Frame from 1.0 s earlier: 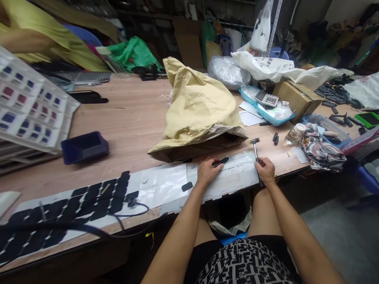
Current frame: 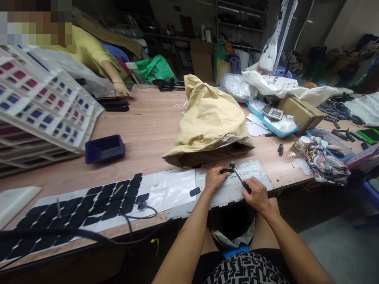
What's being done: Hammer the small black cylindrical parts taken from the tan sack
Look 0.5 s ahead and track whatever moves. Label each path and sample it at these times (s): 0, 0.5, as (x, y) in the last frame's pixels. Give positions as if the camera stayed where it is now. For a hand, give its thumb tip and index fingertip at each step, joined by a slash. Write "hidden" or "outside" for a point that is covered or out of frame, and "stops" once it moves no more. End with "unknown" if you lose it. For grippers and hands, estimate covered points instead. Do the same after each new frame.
small hammer with yellow tip: (240, 178) (254, 169)
right hand: (246, 187)/(243, 184) (256, 177)/(254, 173)

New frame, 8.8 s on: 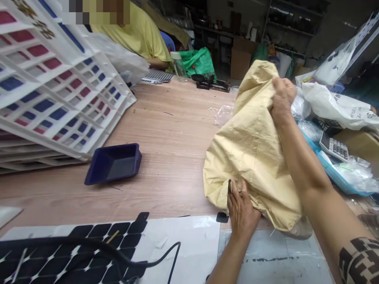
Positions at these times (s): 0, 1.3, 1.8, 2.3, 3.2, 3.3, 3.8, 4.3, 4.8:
tan sack: (258, 154) (255, 165) (254, 166) (259, 151) (253, 159) (253, 160) (265, 168) (271, 180) (271, 180)
left hand: (253, 200)/(243, 180) (251, 201)/(244, 180) (250, 202)/(241, 180) (254, 198)/(244, 180) (255, 199)/(242, 175) (255, 200)/(242, 174) (254, 203)/(241, 177) (269, 244)/(269, 229) (269, 243)/(268, 235)

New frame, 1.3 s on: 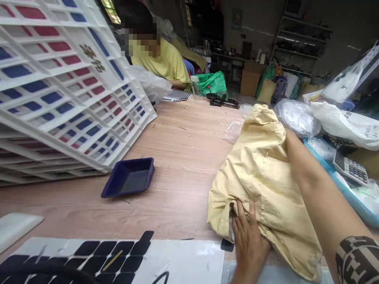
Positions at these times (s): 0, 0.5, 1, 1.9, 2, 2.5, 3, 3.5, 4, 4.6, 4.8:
tan sack: (264, 185) (263, 187) (269, 172) (262, 180) (263, 181) (275, 191) (283, 208) stops
small black cylindrical part: hidden hidden hidden hidden hidden hidden (281, 274) (280, 277) (268, 281) outside outside
pile of black cylindrical parts: hidden hidden hidden (300, 268) (300, 268) (303, 268) (304, 271) (296, 265) (294, 257) stops
left hand: (259, 226)/(252, 201) (258, 227)/(249, 202) (261, 223)/(252, 202) (263, 224)/(250, 196) (263, 225)/(250, 195) (262, 229)/(248, 198) outside/(280, 264) (280, 283)/(278, 272) outside/(266, 275) outside outside

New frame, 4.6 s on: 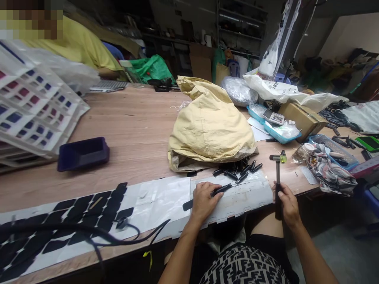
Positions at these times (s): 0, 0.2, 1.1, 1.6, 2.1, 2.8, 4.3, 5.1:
small hammer with yellow tip: (278, 183) (259, 204) (237, 205) (242, 205) (262, 180) (261, 181) (240, 198) (258, 188)
small black cylindrical part: (222, 189) (229, 195) (228, 194) (227, 195) (240, 245) hidden hidden hidden
small black cylindrical part: hidden hidden hidden hidden hidden (230, 175) (224, 191) (234, 237)
left hand: (220, 192)/(221, 188) (226, 197)/(228, 190) (226, 196)/(227, 193) (227, 198)/(227, 193) (234, 242)/(237, 241) (228, 178)/(233, 172) (225, 193)/(224, 190) (233, 236)/(233, 236)
right hand: (278, 191)/(273, 182) (257, 211)/(253, 205) (244, 212)/(234, 198) (249, 210)/(240, 197) (259, 182)/(260, 173) (258, 184)/(259, 175) (245, 204)/(238, 190) (256, 183)/(254, 176)

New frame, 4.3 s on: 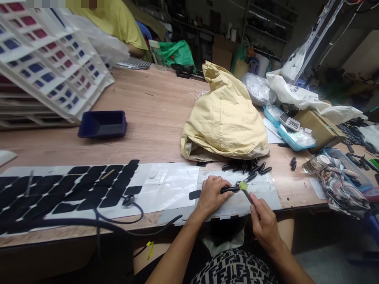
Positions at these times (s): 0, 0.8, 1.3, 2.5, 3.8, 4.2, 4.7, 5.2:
small hammer with yellow tip: (250, 200) (267, 194) (266, 189) (245, 197) (265, 186) (265, 186) (266, 187) (257, 192)
small black cylindrical part: (231, 189) (235, 239) hidden hidden hidden hidden hidden hidden
small black cylindrical part: hidden hidden hidden hidden (229, 168) (229, 168) (220, 172) (235, 190)
left hand: (232, 192)/(231, 188) (235, 238)/(234, 237) (247, 220)/(248, 216) (233, 189)/(233, 185) (222, 236)/(223, 229) (239, 202)/(241, 196) (222, 176)/(221, 173) (232, 193)/(232, 188)
right hand: (253, 208)/(249, 192) (265, 188)/(263, 180) (265, 191)/(263, 182) (248, 204)/(242, 189) (266, 187)/(266, 177) stops

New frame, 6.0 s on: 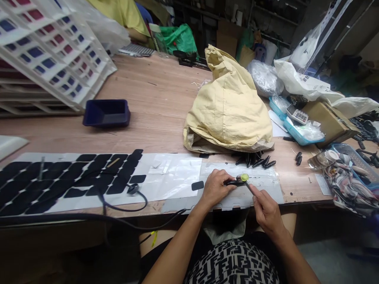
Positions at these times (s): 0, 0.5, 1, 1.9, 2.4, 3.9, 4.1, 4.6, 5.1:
small hammer with yellow tip: (252, 192) (266, 179) (268, 180) (269, 182) hidden (268, 184) stops
small black cylindrical part: (235, 182) (238, 187) (242, 223) hidden hidden hidden hidden hidden hidden
small black cylindrical part: hidden hidden hidden (240, 161) (232, 181) (236, 229) hidden hidden hidden
small black cylindrical part: hidden hidden hidden hidden (244, 166) (244, 166) (244, 166) (244, 167) (234, 179)
left hand: (234, 185)/(235, 182) (236, 189)/(235, 186) (237, 225)/(239, 223) (240, 163)/(238, 162) (232, 183)/(233, 178) (235, 230)/(231, 232) (226, 223)/(226, 225) (250, 173)/(242, 174) (232, 180)/(231, 178)
right hand: (256, 199)/(250, 184) (267, 181)/(266, 170) stops

